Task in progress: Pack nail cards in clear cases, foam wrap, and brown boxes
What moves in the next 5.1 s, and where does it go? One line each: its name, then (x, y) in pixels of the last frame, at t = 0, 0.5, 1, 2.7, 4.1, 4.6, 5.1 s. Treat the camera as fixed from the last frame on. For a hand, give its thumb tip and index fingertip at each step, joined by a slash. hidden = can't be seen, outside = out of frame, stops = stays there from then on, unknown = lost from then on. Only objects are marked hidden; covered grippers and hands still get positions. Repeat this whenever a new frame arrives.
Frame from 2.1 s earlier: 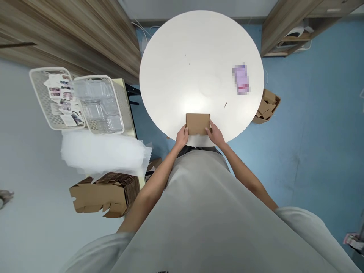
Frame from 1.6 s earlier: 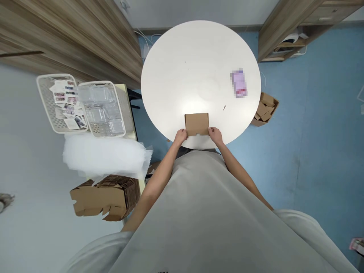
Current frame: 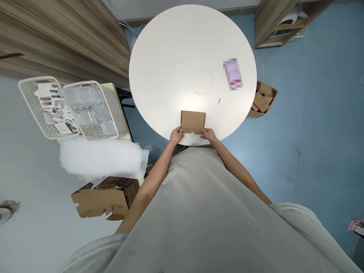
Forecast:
left hand: (183, 129)/(183, 127) (182, 129)/(179, 121) (186, 125)/(186, 110) (180, 117)/(178, 115) (254, 127)/(247, 125) (249, 119)/(244, 117) (206, 124)/(205, 120)
right hand: (203, 130)/(200, 132) (203, 128)/(206, 122) (200, 123)/(198, 110) unknown

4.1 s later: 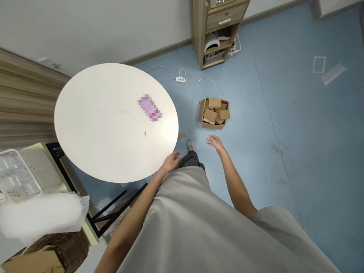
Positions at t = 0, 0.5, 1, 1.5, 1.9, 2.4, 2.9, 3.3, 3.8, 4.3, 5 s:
clear plastic hinged case: hidden hidden hidden hidden hidden hidden hidden outside outside (29, 198) (49, 202)
left hand: (183, 155)/(182, 151) (160, 153)/(162, 150) (107, 173)/(114, 166) (45, 200)/(59, 191) (24, 205)/(39, 195) (27, 202)/(35, 195) outside (9, 168)/outside outside/(1, 167) (17, 211)/(41, 184) (32, 212)/(62, 188)
right hand: (208, 135)/(207, 136) (173, 141)/(174, 141) (119, 167)/(124, 163) (64, 203)/(82, 192) (54, 201)/(72, 191) (68, 193)/(83, 186) (33, 197)/(56, 188) (28, 195)/(52, 186) (11, 205)/(34, 186) (27, 209)/(30, 187) (44, 215)/(56, 190)

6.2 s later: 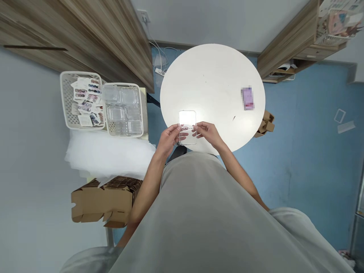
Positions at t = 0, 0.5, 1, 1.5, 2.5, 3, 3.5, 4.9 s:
clear plastic hinged case: (188, 127) (189, 126) (196, 126) (192, 128) (186, 125) (190, 120) stops
left hand: (182, 126)/(183, 126) (190, 128)/(187, 126) (200, 132)/(196, 128) (189, 126)/(188, 127) (185, 125)/(183, 123) (165, 126)/(165, 122) (101, 120)/(96, 117) (190, 126)/(188, 127)
right hand: (192, 126)/(194, 128) (192, 123)/(191, 128) (193, 127)/(194, 132) (197, 123)/(197, 128) (189, 123)/(191, 125) (193, 118)/(194, 117) (154, 119)/(157, 120) (196, 126)/(199, 132)

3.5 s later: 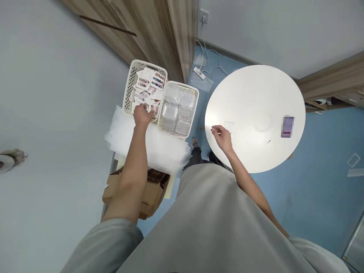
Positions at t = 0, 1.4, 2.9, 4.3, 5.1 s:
press-on nail card: hidden (246, 147) (273, 162) (258, 156) (253, 156)
left hand: (154, 112)/(148, 107) (245, 145)/(238, 143) (279, 169)/(269, 165) (253, 154)/(245, 148) (258, 160)/(246, 155)
right hand: (212, 128)/(211, 129) (253, 147)/(247, 150) (274, 167)/(263, 159) (260, 161)/(255, 159) (254, 162)/(253, 156)

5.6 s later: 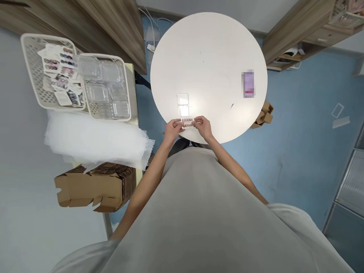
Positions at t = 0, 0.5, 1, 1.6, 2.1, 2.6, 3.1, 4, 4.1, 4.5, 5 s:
clear plastic hinged case: (183, 105) (183, 105) (183, 105) (189, 119) (192, 125) (192, 122) (191, 120) (177, 97) stops
press-on nail card: (187, 123) (183, 111) (183, 111) (191, 125) (192, 125) (192, 122) (191, 120) (177, 98) stops
left hand: (186, 120)/(182, 120) (182, 115)/(180, 112) (178, 111)/(176, 106) (189, 121)/(185, 117) (183, 119)/(184, 115) (188, 126)/(184, 120) (182, 124)/(181, 120) (128, 142)/(118, 139) (128, 139)/(119, 135) (123, 137)/(114, 134) (133, 139)/(130, 139)
right hand: (191, 121)/(194, 120) (189, 113)/(188, 111) (189, 110)/(189, 106) (191, 120)/(192, 118) (197, 122)/(194, 117) (193, 125)/(196, 110) (192, 122)/(195, 120) (187, 117)/(188, 115) (188, 120)/(190, 120) (190, 127)/(191, 127) (191, 126)/(191, 126)

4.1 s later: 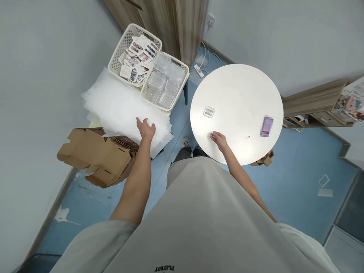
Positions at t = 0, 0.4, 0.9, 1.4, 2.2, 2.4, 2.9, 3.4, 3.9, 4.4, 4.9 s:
clear plastic hinged case: (209, 111) (209, 111) (209, 111) (209, 111) (209, 111) (209, 111) (209, 111) (209, 111) (209, 111) (210, 117) (218, 143)
press-on nail card: (209, 111) (209, 111) (209, 111) (209, 111) (209, 111) (209, 111) (209, 111) (209, 111) (209, 111) (210, 117) (219, 143)
white foam wrap sheet: (125, 108) (124, 108) (129, 112) (143, 116) (225, 128) (223, 129) (223, 124) (233, 128) stops
left hand: (154, 126)/(148, 119) (151, 122)/(145, 116) (157, 128)/(156, 126) (160, 124)/(160, 121) (224, 145)/(227, 144) (221, 148)/(223, 146) (216, 151)/(221, 146) (220, 146)/(222, 139) (218, 136)/(219, 131) (206, 122)/(210, 114) (214, 147)/(219, 139)
right hand: (212, 133)/(213, 133) (212, 139)/(212, 140) (213, 138)/(213, 138) (221, 139)/(220, 138) (236, 144)/(232, 145) (235, 140)/(233, 140) (229, 132)/(230, 136) (237, 133)/(237, 137) (230, 144)/(232, 148) (231, 149)/(232, 153) (231, 151)/(230, 153)

